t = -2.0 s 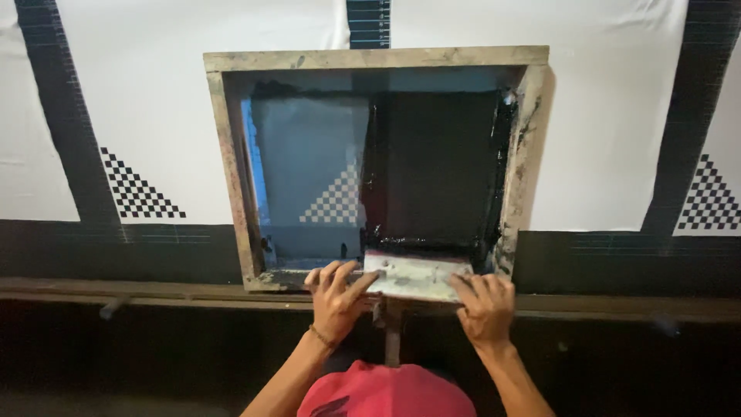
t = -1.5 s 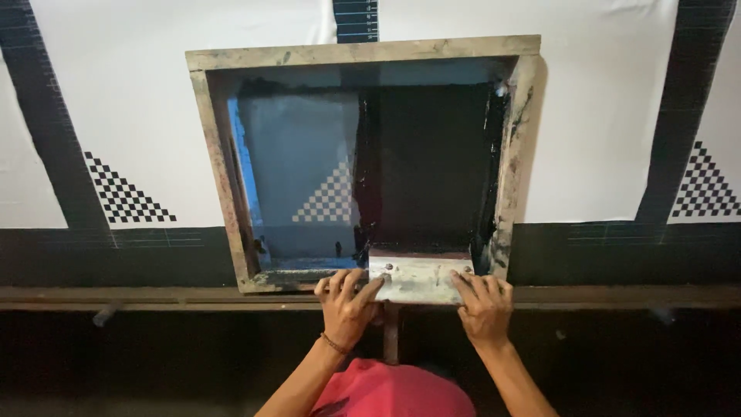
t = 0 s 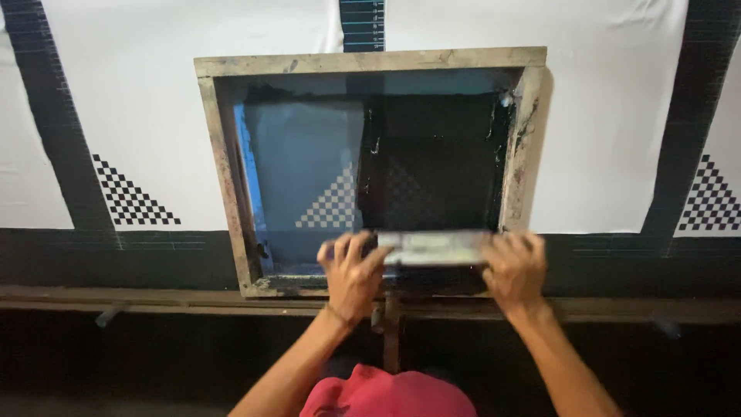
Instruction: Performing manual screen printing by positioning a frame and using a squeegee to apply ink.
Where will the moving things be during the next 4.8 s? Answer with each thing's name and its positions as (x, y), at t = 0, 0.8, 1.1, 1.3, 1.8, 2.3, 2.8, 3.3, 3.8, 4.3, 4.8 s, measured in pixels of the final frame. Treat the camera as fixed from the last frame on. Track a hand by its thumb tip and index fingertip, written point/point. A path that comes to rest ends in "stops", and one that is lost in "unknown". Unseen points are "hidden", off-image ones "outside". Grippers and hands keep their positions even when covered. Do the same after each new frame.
metal-handled squeegee: (432, 248) (435, 218) (430, 266) (430, 258) (433, 128) (432, 190) (429, 252) (426, 266) (425, 290) stops
left hand: (382, 256)/(389, 252) (386, 224)/(393, 220) (384, 276)/(389, 268) (382, 261)/(384, 261) (375, 130)/(384, 134) (378, 192)/(385, 194) (379, 258)/(386, 255) (378, 271)/(384, 270) (377, 310)/(386, 298) (282, 266)/(264, 247) (254, 254)/(232, 244)
right hand: (488, 260)/(484, 251) (490, 233)/(478, 219) (480, 285)/(469, 268) (483, 274)/(480, 262) (491, 122)/(482, 124) (487, 199)/(479, 193) (481, 269)/(467, 253) (478, 281)/(466, 267) (460, 315)/(460, 292) (488, 262)/(498, 255) (511, 261)/(508, 244)

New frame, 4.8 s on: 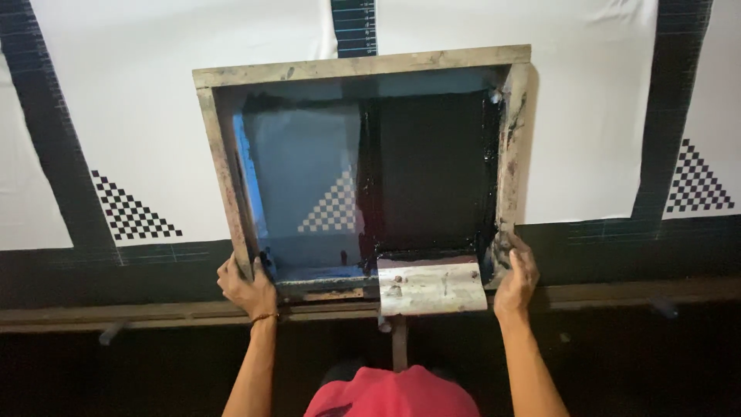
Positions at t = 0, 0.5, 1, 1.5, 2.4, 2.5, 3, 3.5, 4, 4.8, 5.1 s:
left hand: (258, 261)/(236, 252) (252, 269)/(228, 260) (249, 267)/(225, 260) (256, 270)/(233, 260) (254, 272)/(233, 259) (256, 275)/(234, 260) (255, 273)/(232, 261) (252, 275)/(229, 261) (257, 273)/(235, 262) (254, 266)/(232, 256) (255, 266)/(233, 256)
right hand: (512, 250)/(507, 234) (516, 246)/(511, 235) (546, 252)/(527, 242) (538, 252)/(519, 241) (531, 254)/(515, 242) (531, 249)/(508, 237) (528, 265)/(533, 251) (519, 263)/(520, 252) (511, 251)/(502, 241) (523, 245)/(511, 233) (521, 244)/(512, 236)

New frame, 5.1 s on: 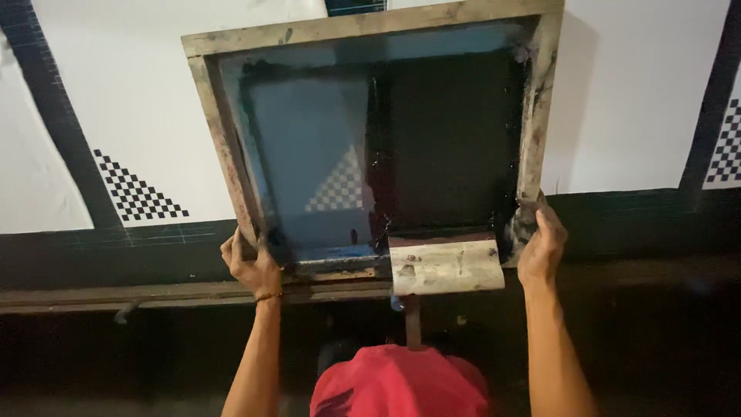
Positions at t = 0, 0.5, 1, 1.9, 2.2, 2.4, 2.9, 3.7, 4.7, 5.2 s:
metal-handled squeegee: (446, 265) (446, 268) (445, 263) (431, 260) (445, 219) (454, 139) (453, 205) (445, 125) (446, 187) (447, 115)
left hand: (265, 236)/(242, 226) (370, 282)/(351, 252) (396, 285)/(407, 274) (387, 276)/(392, 267) (389, 230)/(395, 225) (393, 155)/(402, 149) (400, 216)/(411, 209) (386, 139)/(391, 132) (385, 200)/(396, 197) (385, 136)/(392, 126)
right hand: (539, 211)/(529, 202) (480, 298)/(478, 259) (497, 282)/(485, 261) (484, 281)/(471, 259) (508, 231)/(508, 222) (522, 152)/(517, 134) (515, 228)/(504, 205) (513, 123)/(503, 124) (504, 200)/(512, 191) (513, 129)/(509, 109)

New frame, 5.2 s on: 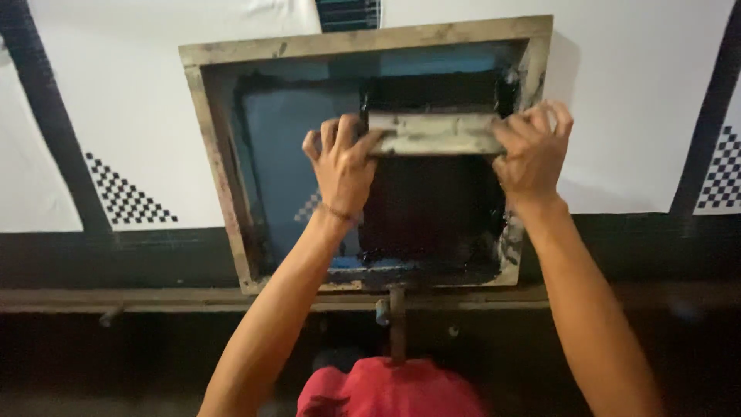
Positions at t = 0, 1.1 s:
metal-handled squeegee: (434, 133) (429, 258)
left hand: (371, 151)/(378, 143) (378, 269)/(385, 266)
right hand: (501, 148)/(496, 129) (489, 274)/(477, 258)

